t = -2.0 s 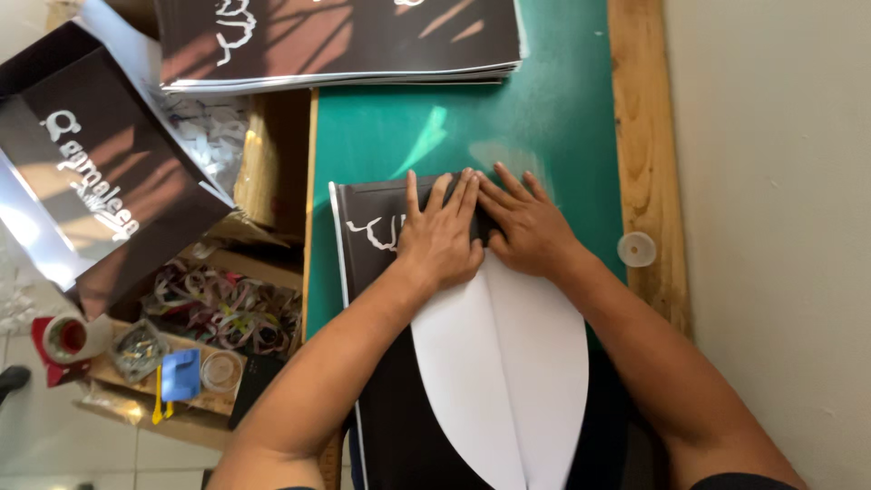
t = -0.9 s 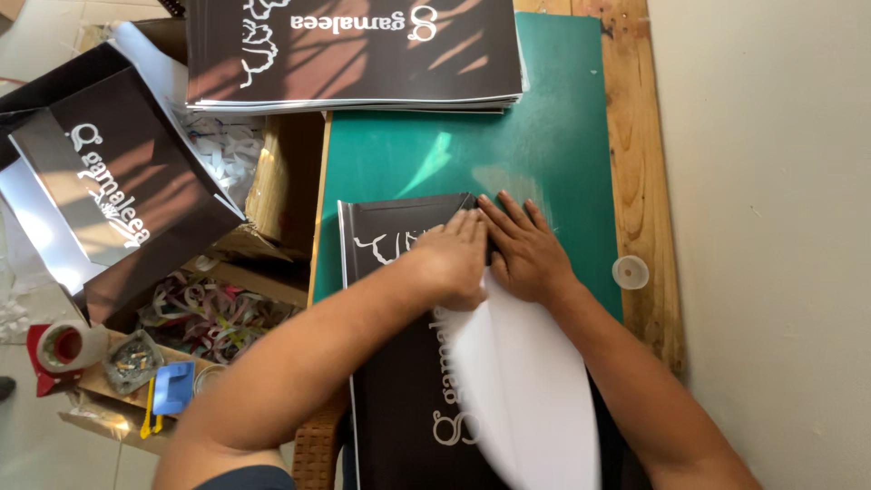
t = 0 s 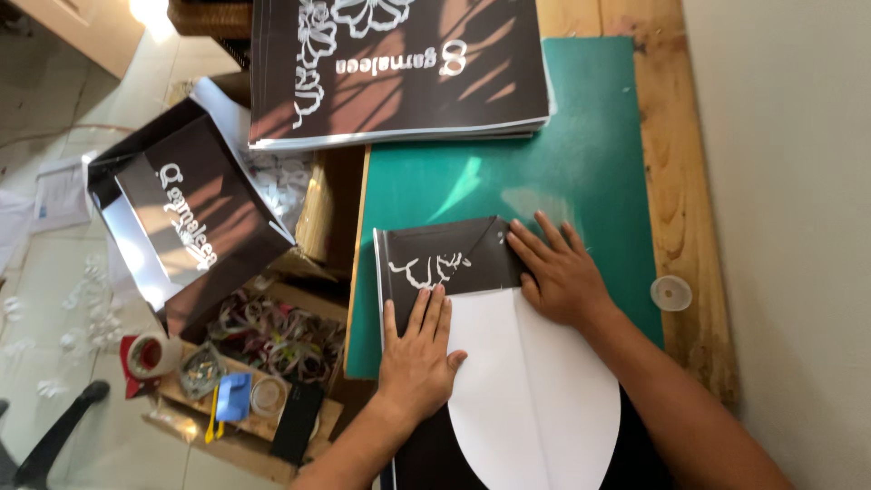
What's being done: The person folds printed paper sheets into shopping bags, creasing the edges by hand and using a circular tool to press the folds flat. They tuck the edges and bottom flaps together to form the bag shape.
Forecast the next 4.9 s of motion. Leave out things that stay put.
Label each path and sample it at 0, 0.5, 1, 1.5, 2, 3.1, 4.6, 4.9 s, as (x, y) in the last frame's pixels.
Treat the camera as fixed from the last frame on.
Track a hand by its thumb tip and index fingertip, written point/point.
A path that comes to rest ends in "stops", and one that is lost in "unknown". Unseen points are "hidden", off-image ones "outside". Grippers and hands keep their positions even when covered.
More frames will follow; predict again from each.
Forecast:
dark brown printed paper bag: (506, 381) (522, 399) (579, 290) (529, 367) (530, 376) (508, 335) (513, 342) (512, 343)
left hand: (465, 349)/(444, 298) (477, 352)/(456, 301) (387, 298)/(344, 228) (511, 464)/(483, 414) (495, 435)/(494, 393) (463, 273)/(469, 209) (476, 265)/(469, 210) (478, 259)/(469, 193)
right hand: (532, 276)/(516, 232) (613, 383)/(634, 352) (640, 235)/(641, 211) (411, 291)/(432, 269) (464, 260)/(467, 250) (522, 272)/(497, 251) (535, 301)/(530, 255) (491, 257)/(480, 216)

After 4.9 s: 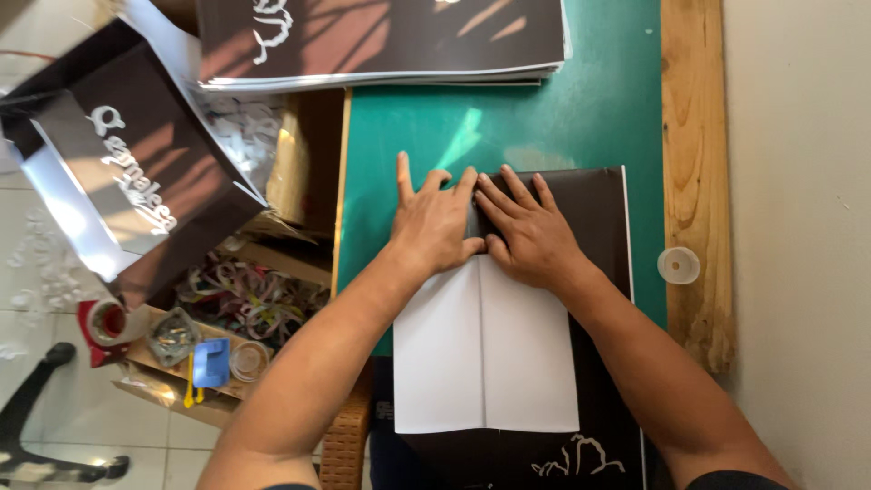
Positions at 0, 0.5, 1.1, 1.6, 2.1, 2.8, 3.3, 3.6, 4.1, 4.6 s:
dark brown printed paper bag: (517, 340) (516, 337) (510, 343) (508, 357) (488, 292) (491, 289) (492, 289) (495, 288) (513, 255) (508, 224)
small round translucent plastic lid: (678, 265) (678, 265) (678, 265) (667, 267) (661, 263) (413, 123) (679, 267) (715, 288) (704, 291) (704, 291)
left hand: (481, 245)/(472, 168) (475, 244)/(462, 181) (419, 329)/(392, 269) (495, 338)/(487, 250) (462, 294)/(387, 248) (463, 290)/(390, 247) (461, 291)/(385, 246) (459, 286)/(377, 249) (443, 372)/(416, 277) (419, 313)/(411, 310)
right hand: (495, 242)/(484, 194) (492, 241)/(479, 191) (547, 289)/(542, 238) (660, 291)/(667, 261) (629, 279)/(624, 258) (398, 159)/(407, 120) (661, 282)/(660, 264) (667, 313)/(698, 288) (635, 332)/(608, 292) (598, 301)/(608, 298)

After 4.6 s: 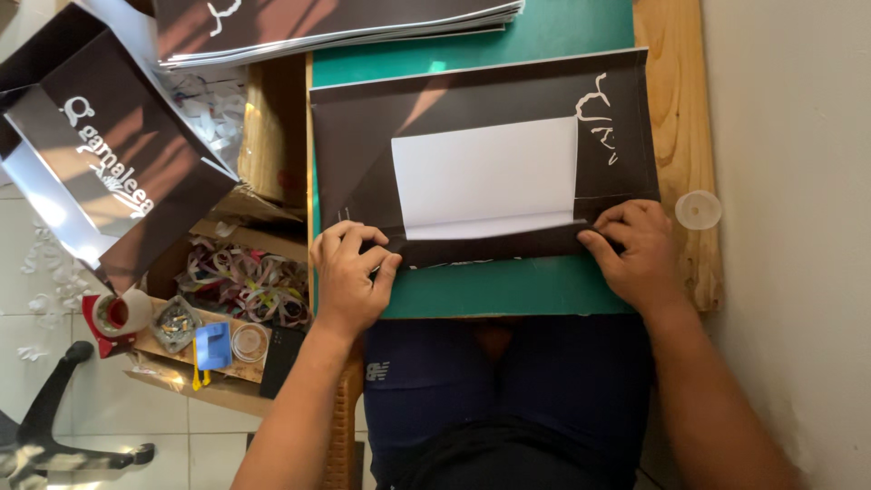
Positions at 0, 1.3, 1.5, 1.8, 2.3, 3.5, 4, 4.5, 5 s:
dark brown printed paper bag: (486, 163) (479, 171) (478, 170) (473, 168) (469, 167) (472, 175) (465, 172) (466, 171) (470, 183)
left hand: (401, 258)/(394, 257) (499, 288)/(460, 231) (498, 288)/(460, 231) (503, 296)/(482, 239) (502, 295)/(479, 237) (461, 256)/(372, 229) (433, 268)/(324, 229) (379, 277)/(298, 230) (394, 281)/(336, 194)
right hand: (583, 238)/(594, 234) (516, 284)/(528, 240) (510, 287)/(529, 234) (509, 287)/(526, 233) (513, 294)/(513, 241) (514, 282)/(554, 220) (513, 246)/(588, 196) (590, 238)/(634, 192) (628, 237)/(649, 192)

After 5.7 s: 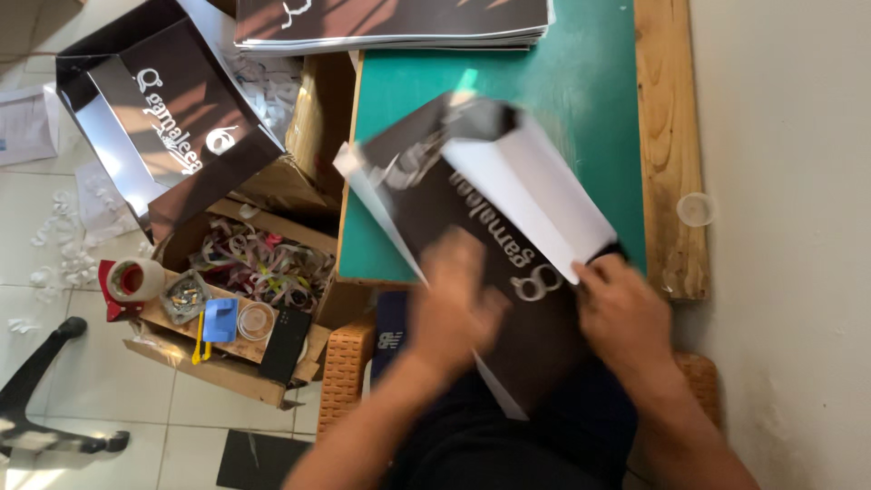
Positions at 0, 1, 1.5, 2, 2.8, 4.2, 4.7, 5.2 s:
dark brown printed paper bag: (490, 245) (492, 246) (491, 247) (492, 244) (492, 251) (504, 266) (552, 184) (547, 173)
small round translucent plastic lid: (695, 210) (695, 210) (695, 210) (695, 210) (695, 210) (679, 197) (543, 229) (536, 266)
left hand: (496, 297)/(471, 244) (438, 238)/(443, 205) (498, 267)/(468, 207) (499, 264)/(467, 204) (486, 238)/(436, 191) (477, 234)/(494, 180) (516, 217)/(481, 192) (509, 201)/(494, 135)
right hand: (578, 287)/(572, 270) (564, 213)/(561, 201) (504, 259)/(516, 213) (504, 256)/(516, 209) (517, 249)/(541, 195) (671, 199)/(679, 185) (537, 238)/(542, 223) (539, 283)/(524, 260)

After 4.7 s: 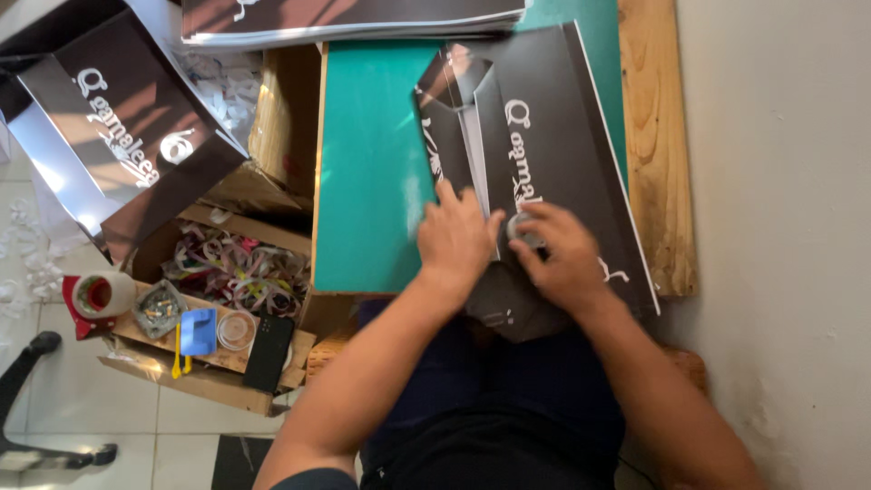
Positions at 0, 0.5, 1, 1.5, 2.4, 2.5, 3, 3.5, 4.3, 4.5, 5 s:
dark brown printed paper bag: (533, 184) (527, 170) (526, 167) (525, 164) (517, 165) (517, 166) (517, 166) (525, 174) (532, 189) (530, 178) (529, 178)
small round translucent plastic lid: (525, 230) (518, 266) (516, 269) (524, 250) (491, 60) (490, 54) (516, 211) (521, 290) (445, 244) (443, 225) (429, 102)
left hand: (497, 218)/(460, 192) (490, 201)/(471, 131) (492, 197)/(476, 134) (489, 196)/(474, 131) (491, 199)/(475, 135) (491, 199)/(475, 134) (489, 198)/(473, 134) (493, 192)/(485, 124) (467, 315)/(466, 316) (476, 308)/(488, 330) (477, 306)/(481, 330)
right hand: (519, 241)/(524, 226) (521, 287)/(506, 264) (515, 289)/(505, 267) (518, 270)/(511, 247) (486, 76)/(480, 61) (483, 69)/(477, 54) (511, 223)/(505, 208) (518, 310)/(510, 290) (460, 261)/(438, 244) (458, 240)/(435, 224) (438, 117)/(424, 113)

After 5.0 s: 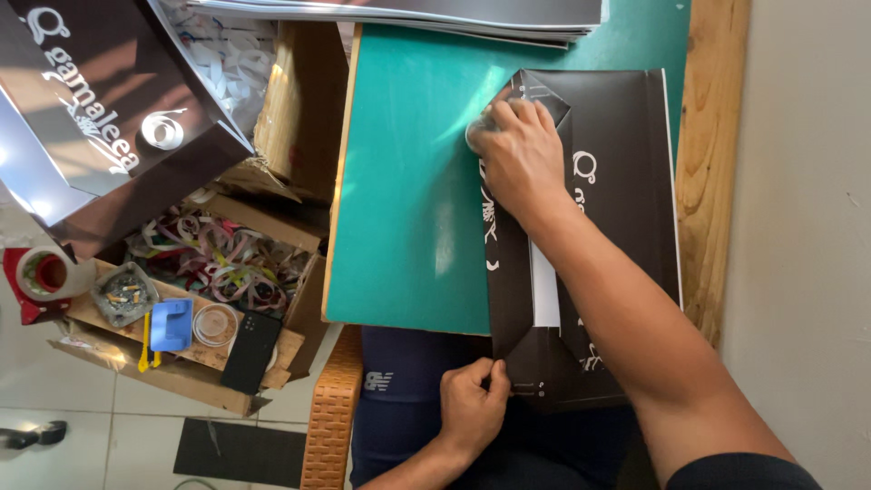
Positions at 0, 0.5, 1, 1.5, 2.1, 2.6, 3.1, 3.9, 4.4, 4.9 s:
dark brown printed paper bag: (582, 238) (576, 256) (586, 278) (539, 326) (532, 295) (535, 287) (535, 290) (539, 290) (536, 289) (503, 266)
small round translucent plastic lid: (483, 135) (482, 284) (484, 393) (711, 281) (695, 251) stops
left hand: (501, 359)/(501, 384) (481, 357)/(488, 373) (449, 348)/(484, 344) (403, 337)/(393, 310) (486, 192)/(466, 134) (489, 190)/(465, 133) (487, 197)/(499, 174) (500, 170)/(497, 142) (489, 179)/(474, 136) (497, 169)/(496, 125)
right hand: (488, 151)/(474, 145) (495, 299)/(473, 278) (494, 404)/(478, 378) (688, 277)/(707, 262) (520, 223)/(515, 181) (515, 236)/(512, 189) (513, 236)/(512, 188) (516, 234)/(516, 190) (512, 187)/(547, 94) (508, 177)/(571, 106)

